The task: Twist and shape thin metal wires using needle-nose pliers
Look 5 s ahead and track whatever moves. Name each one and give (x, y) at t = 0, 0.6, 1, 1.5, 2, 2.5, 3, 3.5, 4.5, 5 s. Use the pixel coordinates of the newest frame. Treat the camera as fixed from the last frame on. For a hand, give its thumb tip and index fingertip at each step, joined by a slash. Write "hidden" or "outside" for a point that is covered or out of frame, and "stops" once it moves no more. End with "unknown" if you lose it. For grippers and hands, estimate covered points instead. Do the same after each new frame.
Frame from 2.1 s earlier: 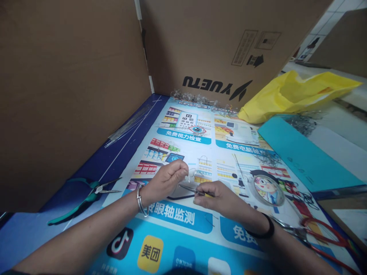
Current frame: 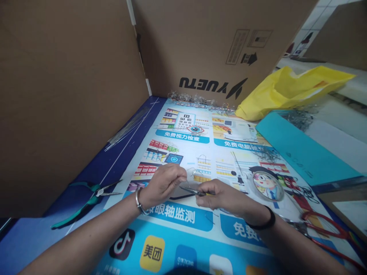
yellow and black needle-nose pliers: (196, 192) (197, 192) (197, 192) (198, 188) (195, 190) (199, 182) (198, 183) (197, 184) stops
left hand: (185, 178)/(185, 183) (185, 179)/(186, 184) (186, 181)/(186, 185) (183, 183)/(187, 187) (185, 185)/(186, 189) (184, 160)/(179, 171) (190, 169)/(184, 179) (192, 172)/(186, 180) (189, 167)/(181, 177) (189, 168)/(183, 178)
right hand: (197, 202)/(204, 206) (198, 203)/(208, 207) (197, 204)/(206, 207) (195, 198)/(208, 201) (191, 197)/(197, 203) (202, 182)/(204, 180) (205, 180)/(203, 178) (205, 181)/(203, 178) (204, 181)/(202, 178) (204, 182)/(202, 181)

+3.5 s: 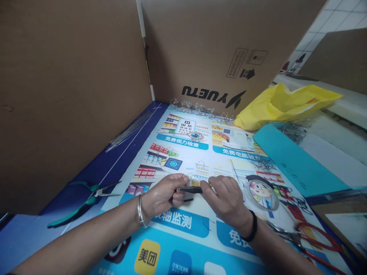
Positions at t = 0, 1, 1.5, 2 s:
left hand: (191, 177)/(185, 184) (188, 172)/(180, 181) (188, 173)/(182, 183) (186, 183)/(185, 186)
right hand: (203, 186)/(201, 183) (201, 187)/(200, 183) (202, 188)/(200, 186) (201, 193)/(200, 193)

